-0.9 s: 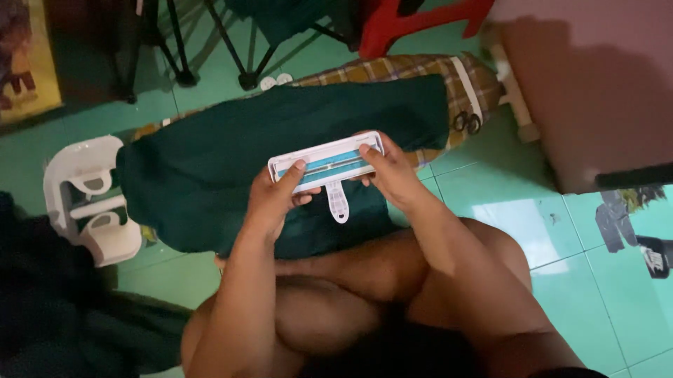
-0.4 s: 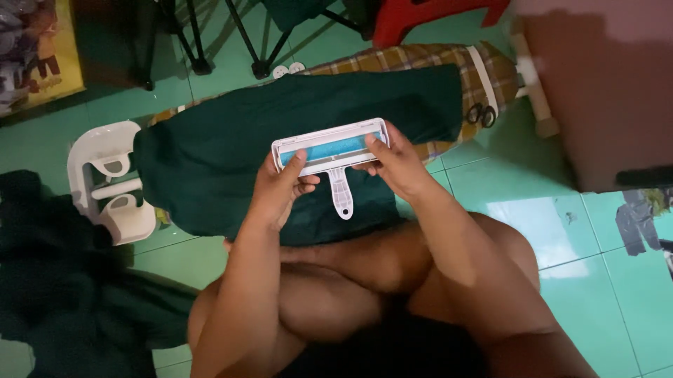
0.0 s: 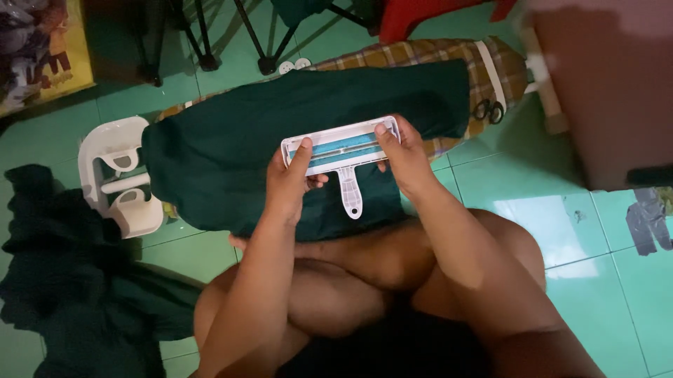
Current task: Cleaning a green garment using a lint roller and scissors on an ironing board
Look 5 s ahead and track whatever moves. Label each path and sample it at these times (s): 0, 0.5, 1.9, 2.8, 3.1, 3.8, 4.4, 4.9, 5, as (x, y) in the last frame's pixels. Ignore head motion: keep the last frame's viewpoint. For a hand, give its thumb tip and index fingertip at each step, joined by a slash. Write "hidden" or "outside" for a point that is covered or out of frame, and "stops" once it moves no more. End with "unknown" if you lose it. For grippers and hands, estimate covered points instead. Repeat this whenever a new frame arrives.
left hand: (307, 139)/(308, 144) (307, 143)/(304, 141) (309, 147)/(308, 135) (305, 159)/(303, 128) (315, 166)/(303, 128) (311, 166)/(303, 127) (312, 170)/(293, 120) (307, 176)/(287, 126) (305, 173)/(287, 127)
right hand: (378, 126)/(375, 126) (378, 127)/(376, 118) (394, 117)/(382, 116) (376, 138)/(380, 111) (378, 139)/(382, 109) (377, 142)/(383, 105) (378, 144)/(386, 102) (385, 152)/(390, 107) (384, 154)/(390, 107)

